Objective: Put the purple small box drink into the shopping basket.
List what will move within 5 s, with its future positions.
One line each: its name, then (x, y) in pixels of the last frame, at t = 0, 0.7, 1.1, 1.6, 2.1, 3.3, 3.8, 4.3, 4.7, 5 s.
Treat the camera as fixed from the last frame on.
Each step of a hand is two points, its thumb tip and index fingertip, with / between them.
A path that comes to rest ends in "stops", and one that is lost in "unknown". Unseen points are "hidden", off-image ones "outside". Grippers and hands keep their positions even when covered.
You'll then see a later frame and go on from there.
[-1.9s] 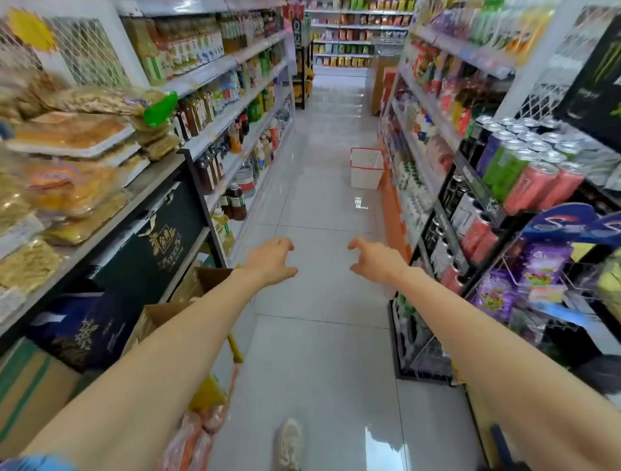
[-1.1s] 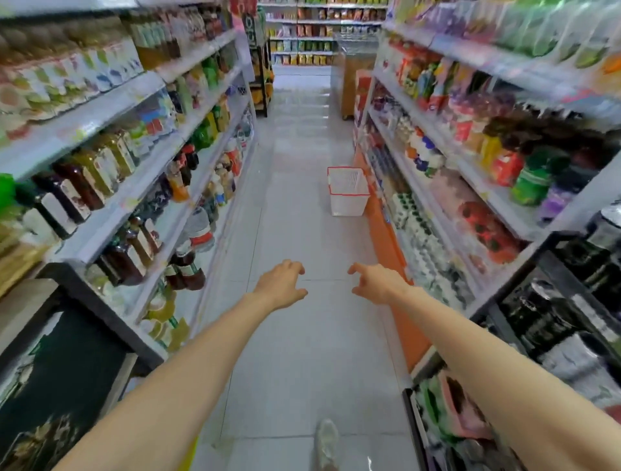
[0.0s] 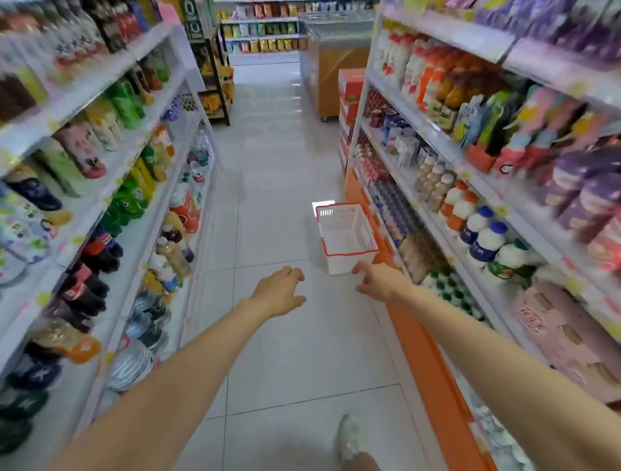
small purple juice carton: hidden hidden (479, 20) (479, 20) (479, 20) (483, 21) outside (452, 4) stops
left hand: (305, 295)/(301, 274) (342, 173)/(340, 167) (365, 143)/(367, 142) (419, 103)/(427, 101) (457, 45)/(468, 42) (483, 21)/(496, 5) outside (444, 18)/outside (444, 12)/outside (442, 10)/outside
right hand: (355, 286)/(354, 270) (375, 168)/(374, 163) (389, 141)/(390, 137) (424, 112)/(429, 107) (464, 64)/(469, 54) (494, 1)/(499, 4) outside (442, 6)/outside (446, 25)/outside (442, 20)/(462, 1)

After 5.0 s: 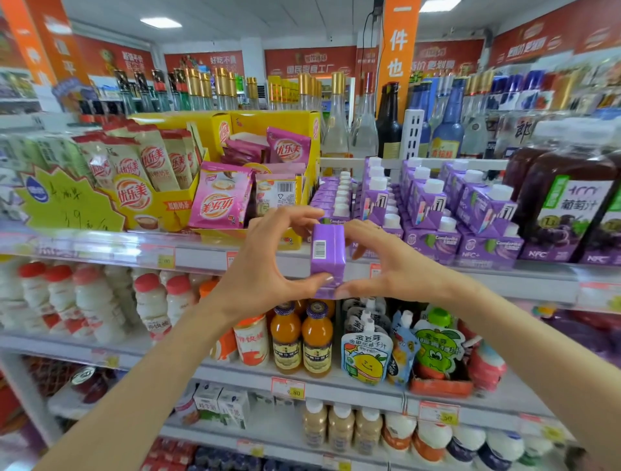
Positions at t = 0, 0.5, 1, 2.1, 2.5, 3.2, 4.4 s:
small purple juice carton: (328, 254) (342, 254) (332, 251) (329, 226) (327, 238) stops
left hand: (332, 278)/(325, 210) (330, 253)/(320, 207) (326, 268)/(315, 232) (322, 225)/(321, 198) (321, 232)/(318, 212) (275, 221)/(277, 208) (318, 237)/(308, 192)
right hand: (328, 288)/(315, 234) (334, 284)/(340, 238) (346, 267)/(342, 235) (409, 216)/(397, 212) (379, 193)/(369, 193) (335, 211)/(333, 208) (340, 197)/(325, 175)

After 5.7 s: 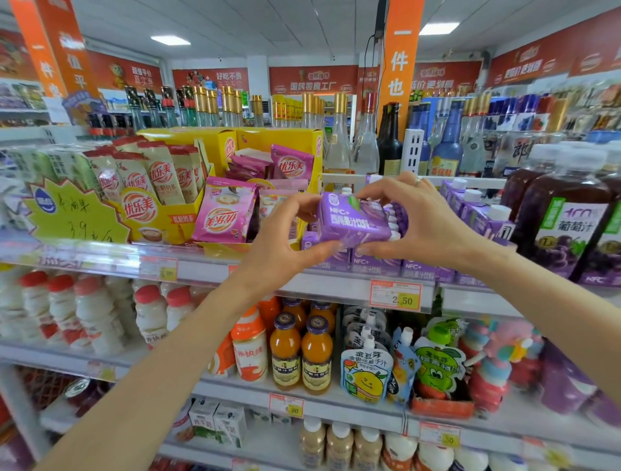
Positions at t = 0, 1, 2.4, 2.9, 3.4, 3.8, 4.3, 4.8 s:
small purple juice carton: (353, 219) (345, 227) (328, 226) hidden hidden hidden hidden hidden
small purple juice carton: hidden hidden hidden (331, 218) (331, 177) (322, 224) (323, 233) (332, 229)
left hand: (348, 249)/(331, 196) (343, 245)/(330, 216) (318, 205)/(327, 201) (330, 222)/(327, 229) (326, 206)/(315, 157) (319, 249)/(310, 207) (320, 256)/(313, 212) (329, 256)/(308, 193)
right hand: (352, 252)/(353, 200) (344, 249)/(349, 213) (342, 205)/(326, 203) (342, 221)/(330, 216) (338, 152)/(333, 152) (342, 192)/(326, 190) (347, 246)/(324, 202) (339, 247)/(337, 213)

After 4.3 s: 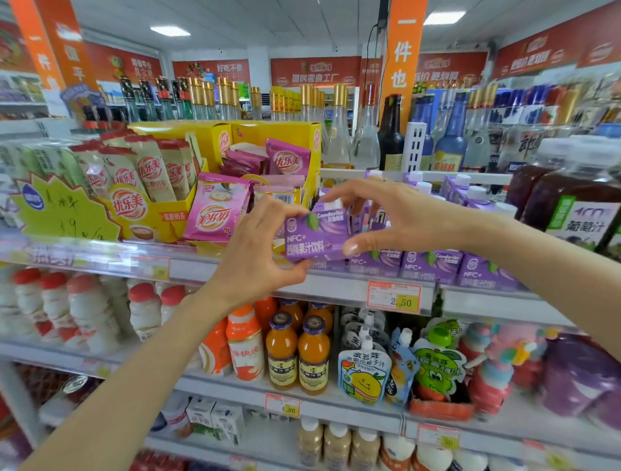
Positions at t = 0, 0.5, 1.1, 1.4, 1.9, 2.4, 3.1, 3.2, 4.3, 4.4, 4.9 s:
small purple juice carton: (317, 233) (326, 230) (325, 223) (339, 217) (335, 184) (332, 183) (326, 206) (326, 206) hidden hidden hidden
left hand: (314, 257)/(307, 211) (323, 259)/(301, 191) (331, 252)/(313, 188) (327, 252)/(309, 201) (295, 233)/(285, 207) (296, 235)/(290, 219) (306, 229)/(303, 219) (304, 228)/(302, 218) (320, 203)/(317, 197) (337, 190)/(333, 182) (350, 208)/(343, 205)
right hand: (341, 249)/(318, 200) (333, 248)/(332, 212) (333, 248)/(333, 217) (344, 238)/(347, 202) (330, 177)/(329, 176) (325, 169)/(336, 176) (320, 205)/(317, 189) (319, 205)/(316, 188) (339, 177)/(335, 178) (353, 170)/(349, 172) (382, 191)/(373, 196)

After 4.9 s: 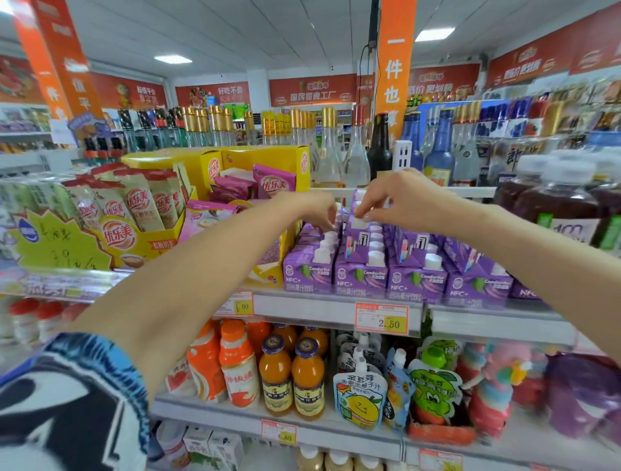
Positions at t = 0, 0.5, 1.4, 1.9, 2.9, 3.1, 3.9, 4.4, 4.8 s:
small purple juice carton: (318, 228) (323, 202) (297, 234) (291, 250) (299, 238) (298, 246) (304, 265) (314, 248) (304, 249)
left hand: (337, 228)/(331, 225) (328, 182)/(324, 177) (299, 265)/(283, 216) (280, 257)/(286, 251) (294, 266)/(280, 233) (297, 274)/(281, 243) (298, 274)/(301, 239) (300, 291)/(283, 227) (288, 261)/(276, 244)
right hand: (363, 214)/(355, 218) (360, 214)/(354, 218) (307, 241)/(313, 220) (312, 290)/(298, 204) (312, 264)/(313, 228) (316, 268)/(309, 227) (316, 287)/(295, 250) (314, 278)/(296, 226) (301, 285)/(292, 216)

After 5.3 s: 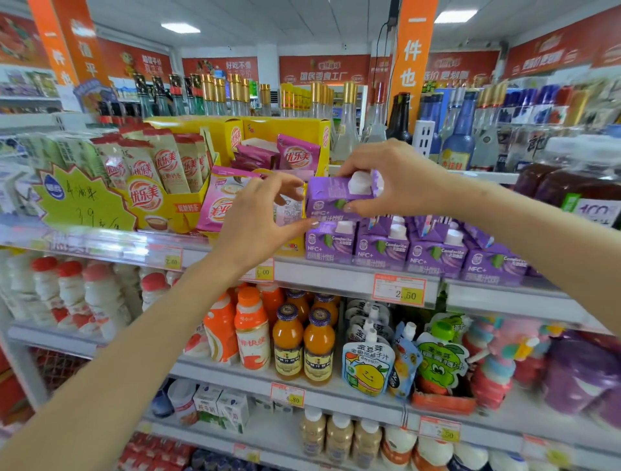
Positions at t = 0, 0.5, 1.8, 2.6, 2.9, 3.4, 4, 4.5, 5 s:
small purple juice carton: hidden hidden hidden hidden hidden (339, 190) (349, 174) (357, 195) (358, 194)
left hand: (319, 219)/(305, 186) (318, 238)/(314, 225) (310, 247)/(315, 229) (311, 250)/(315, 230) (312, 248)/(316, 230) (319, 241)/(325, 217) (343, 201)/(318, 136) (353, 213)/(338, 182) (349, 222)/(337, 179)
right hand: (342, 207)/(338, 184) (338, 181)/(337, 163) (345, 202)/(337, 202) (348, 213)/(339, 210) (349, 192)/(338, 188) (346, 193)/(340, 189) (370, 148)/(362, 154) (376, 221)/(354, 171) (359, 202)/(357, 174)

